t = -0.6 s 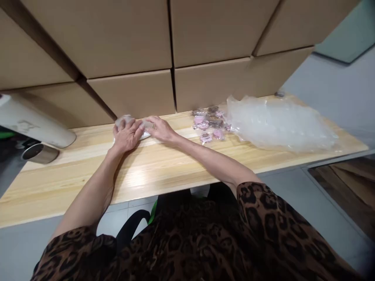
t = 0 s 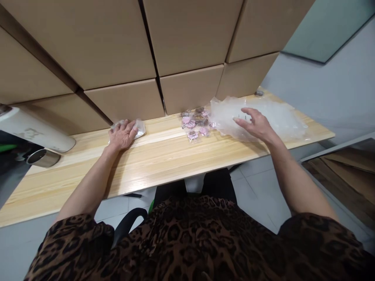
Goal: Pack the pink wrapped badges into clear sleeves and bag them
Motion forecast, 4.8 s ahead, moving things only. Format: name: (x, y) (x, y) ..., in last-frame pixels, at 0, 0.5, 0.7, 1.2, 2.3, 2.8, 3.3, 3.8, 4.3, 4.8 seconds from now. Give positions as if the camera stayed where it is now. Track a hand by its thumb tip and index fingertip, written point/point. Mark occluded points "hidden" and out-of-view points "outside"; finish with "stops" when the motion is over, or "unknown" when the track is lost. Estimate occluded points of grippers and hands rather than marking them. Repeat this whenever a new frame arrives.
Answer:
clear plastic sleeve: hidden hidden hidden hidden (197, 138) (205, 135) (223, 140) (203, 163) (186, 167) (177, 160)
left hand: (137, 126)/(134, 121) (140, 129)/(133, 118) (146, 133)/(142, 123) (178, 148)/(178, 134) (202, 134)/(209, 135) (180, 130)/(198, 134) (169, 123)/(173, 117) (174, 171)/(171, 156) (147, 167)/(141, 154) (133, 167)/(129, 161)
right hand: (232, 119)/(237, 110) (238, 127)/(233, 128) (248, 120)/(243, 122) (238, 127)/(238, 128) (217, 160)/(214, 161) (236, 144)/(233, 146) (206, 146)/(202, 137) (180, 202)/(174, 206) (222, 157)/(225, 145) (216, 145)/(214, 136)

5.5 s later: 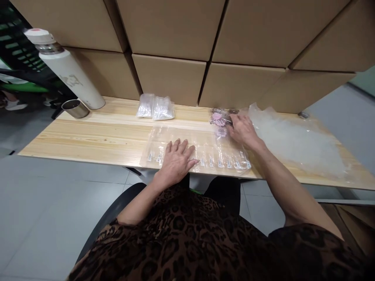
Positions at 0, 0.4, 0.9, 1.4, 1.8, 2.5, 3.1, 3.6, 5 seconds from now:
pink wrapped badge: (230, 119) (226, 115) (203, 141) (202, 140) (203, 144) (206, 148) (208, 151) (199, 147) (202, 147)
pink wrapped badge: hidden hidden (217, 117) (216, 109) (210, 136) (211, 149) (212, 151) (208, 150) (204, 145)
left hand: (196, 160)/(194, 148) (204, 146)/(200, 131) (201, 141)/(201, 137) (200, 139)/(199, 136) (199, 138)/(200, 139) (217, 155)/(214, 142) (210, 154)/(213, 140) (207, 150)/(198, 144) (206, 144)/(207, 144)
right hand: (229, 125)/(227, 121) (226, 126)/(231, 120) (210, 115)/(221, 108) (213, 119)/(221, 117) (206, 147)/(221, 144) (214, 155)/(211, 148) (210, 159)/(209, 150) (202, 154)/(211, 153) (204, 154)/(205, 145)

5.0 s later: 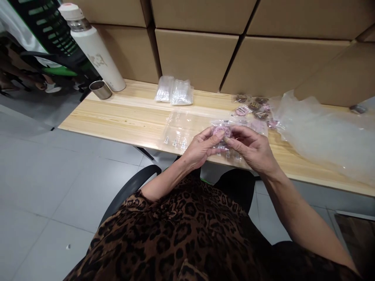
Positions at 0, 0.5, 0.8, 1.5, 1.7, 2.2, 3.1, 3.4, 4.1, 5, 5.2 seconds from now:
clear plastic sleeve: (213, 137) (213, 137) (210, 139) (213, 135) (216, 135) (222, 135) (241, 118) (236, 124) (233, 127) (225, 134) (222, 132)
pink wrapped badge: (221, 134) (223, 132) (208, 121) (201, 122) (201, 123) hidden hidden hidden hidden hidden hidden
pink wrapped badge: (224, 132) (225, 128) (210, 114) (201, 116) (201, 118) (206, 119) hidden hidden hidden hidden hidden
left hand: (229, 130)/(227, 131) (224, 137)/(224, 125) (174, 118)/(166, 114) (180, 110)/(176, 115) (188, 104)/(187, 116) (201, 117)/(194, 108) (215, 116)/(212, 115) (215, 125)/(214, 126) (207, 126)/(219, 122) (211, 119)/(216, 125) (215, 126)/(217, 126)
right hand: (224, 141)/(225, 133) (219, 135)/(226, 133) (201, 120)/(214, 121) (194, 121)/(202, 119) (193, 121)/(202, 119) (194, 119)/(203, 117) (234, 139)/(232, 119) (211, 151)/(210, 122) (216, 147)/(214, 123) (210, 150)/(208, 127) (216, 144)/(211, 122)

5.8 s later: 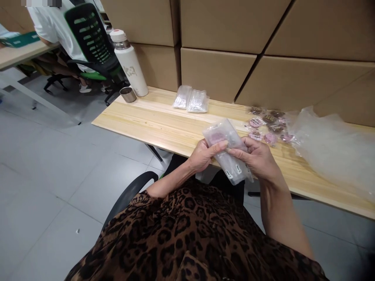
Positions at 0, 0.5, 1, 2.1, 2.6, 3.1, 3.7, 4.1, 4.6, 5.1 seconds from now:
clear plastic sleeve: (228, 150) (210, 126) (223, 130) (214, 125) (162, 92) (172, 96) (168, 94) (170, 88) (167, 93) (167, 94)
left hand: (231, 141)/(229, 142) (206, 113)/(204, 114) (225, 132)/(220, 123) (222, 124)/(213, 119) (165, 88)/(162, 89) (170, 93)/(173, 96) (178, 92)/(171, 91) (179, 85)/(171, 85) (181, 89)/(177, 88) (180, 92)/(174, 90)
right hand: (225, 149)/(232, 150) (230, 145)/(232, 143) (244, 132)/(225, 132) (220, 127)/(223, 125) (208, 133)/(213, 125) (209, 134)/(212, 126) (220, 138)/(218, 132) (309, 144)/(315, 135) (304, 150)/(297, 145) (307, 153)/(306, 144)

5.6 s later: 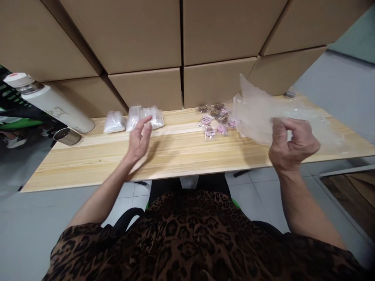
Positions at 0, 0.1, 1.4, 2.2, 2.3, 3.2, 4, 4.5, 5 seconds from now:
clear plastic sleeve: (261, 113) (227, 116) (159, 153) (159, 153) (159, 153) (159, 153) (159, 153) (159, 153) (164, 153)
pink wrapped badge: (210, 133) (210, 133) (209, 134) (195, 161) (193, 162) (180, 151) (186, 159) (169, 153) (147, 148)
pink wrapped badge: (206, 121) (206, 121) (206, 121) (207, 121) (207, 122) (188, 147) (188, 151) (171, 145) (146, 142)
left hand: (150, 123)/(153, 117) (163, 129)/(176, 129) (135, 155)/(121, 137) (195, 150)/(197, 149) (191, 149)/(194, 147) (181, 145)/(177, 138) (190, 160)/(193, 141) (127, 146)/(122, 139) (118, 152)/(116, 157)
right hand: (276, 127)/(270, 120) (243, 142)/(236, 138) (207, 140)/(202, 130) (202, 124)/(204, 119) (202, 124)/(203, 120) (184, 153)/(193, 150) (190, 161)/(189, 154) (168, 149)/(180, 147) (144, 143)/(151, 144)

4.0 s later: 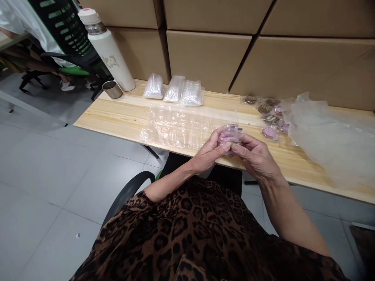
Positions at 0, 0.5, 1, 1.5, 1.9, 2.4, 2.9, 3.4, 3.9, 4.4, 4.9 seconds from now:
clear plastic sleeve: (190, 130) (190, 130) (195, 132) (203, 131) (200, 127) (208, 129) (225, 128) (229, 141) (227, 125) (230, 135) (230, 133)
pink wrapped badge: (227, 141) (208, 130) (181, 120) (182, 120) hidden hidden hidden hidden hidden hidden hidden
pink wrapped badge: (230, 135) (212, 123) (181, 114) (183, 116) hidden hidden hidden hidden hidden hidden hidden
left hand: (233, 143)/(238, 126) (165, 111)/(160, 104) (151, 116)/(149, 120) (176, 108)/(175, 109) (191, 112)/(183, 105) (201, 116)/(197, 114) (218, 142)/(220, 117) (227, 131)/(226, 127) (218, 123)/(221, 122) (229, 126)/(230, 122) (234, 121)/(228, 122)
right hand: (230, 145)/(227, 139) (210, 125)/(219, 129) (178, 115)/(185, 118) (180, 115)/(185, 117) unknown

